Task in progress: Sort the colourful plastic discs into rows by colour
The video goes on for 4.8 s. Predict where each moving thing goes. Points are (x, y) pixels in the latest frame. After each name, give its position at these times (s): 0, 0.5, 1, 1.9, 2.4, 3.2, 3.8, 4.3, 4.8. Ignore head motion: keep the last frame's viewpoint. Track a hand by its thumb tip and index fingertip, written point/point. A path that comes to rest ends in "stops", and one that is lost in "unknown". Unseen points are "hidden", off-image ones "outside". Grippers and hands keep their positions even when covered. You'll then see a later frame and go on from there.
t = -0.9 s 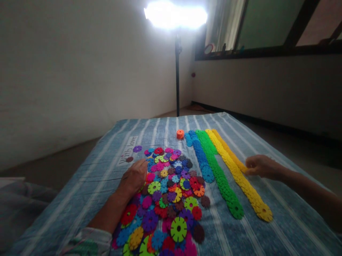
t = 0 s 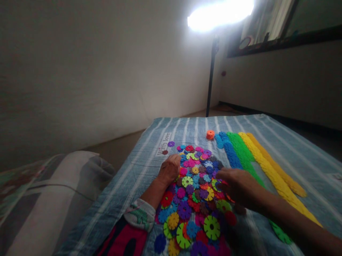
small golden-yellow disc: hidden hidden hidden hidden hidden (212, 160) (290, 171) (300, 181) hidden
left hand: (177, 162)/(180, 164) (178, 163)/(181, 164) (181, 164)/(186, 160) (173, 161)/(175, 159) (174, 161)/(177, 161) (174, 161)/(180, 157) stops
right hand: (220, 185)/(220, 187) (202, 160)/(202, 162) (207, 160)/(209, 162) (214, 159)/(213, 163) (217, 162)/(215, 165) (215, 162)/(215, 162) (297, 174)/(284, 172) (302, 187)/(294, 179) (286, 179)/(281, 175)

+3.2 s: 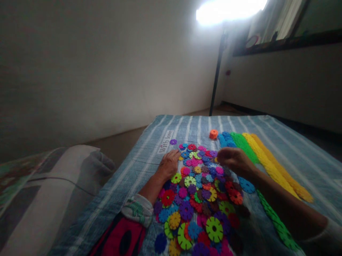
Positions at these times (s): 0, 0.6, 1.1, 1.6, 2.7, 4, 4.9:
small golden-yellow disc: (216, 160) (297, 175) (307, 186) hidden hidden hidden hidden
small golden-yellow disc: (198, 169) (198, 169) (198, 169) (198, 169) hidden (206, 158) (315, 197)
small golden-yellow disc: (181, 159) (181, 159) (181, 159) (181, 159) hidden (205, 157) (316, 196)
right hand: (219, 162)/(218, 162) (305, 178)/(291, 175) (309, 192)/(300, 183) (292, 182)/(287, 179) (200, 169)/(200, 168) (206, 157)/(209, 162) (313, 198)/(308, 197)

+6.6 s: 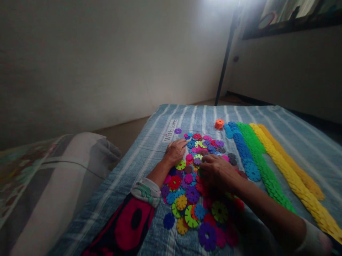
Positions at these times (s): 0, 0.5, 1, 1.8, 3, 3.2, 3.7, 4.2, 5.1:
right hand: (203, 172)/(204, 175) (193, 168)/(196, 171) (198, 166)/(196, 170) (191, 169)/(187, 169) (199, 175)/(190, 173) (198, 176)/(187, 176) (201, 176)/(191, 176) unknown

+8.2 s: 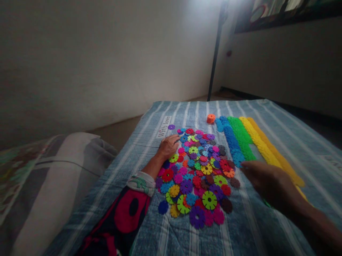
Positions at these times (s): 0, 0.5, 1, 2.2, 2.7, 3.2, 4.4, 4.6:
large golden-yellow disc: (174, 191) (173, 193) hidden hidden hidden hidden (303, 175) (299, 179)

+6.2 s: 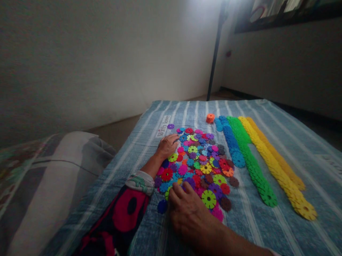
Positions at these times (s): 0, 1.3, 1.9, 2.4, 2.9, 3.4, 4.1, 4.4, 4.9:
large golden-yellow disc: hidden (305, 173) (299, 182) hidden hidden hidden hidden hidden hidden
right hand: (168, 219)/(174, 219) (309, 170)/(306, 177) (302, 180)/(296, 181) (243, 174)/(238, 176) (198, 162)/(200, 165) (211, 155)/(209, 158) (197, 170)/(199, 177) (196, 169)/(198, 175) (190, 173)/(190, 175)

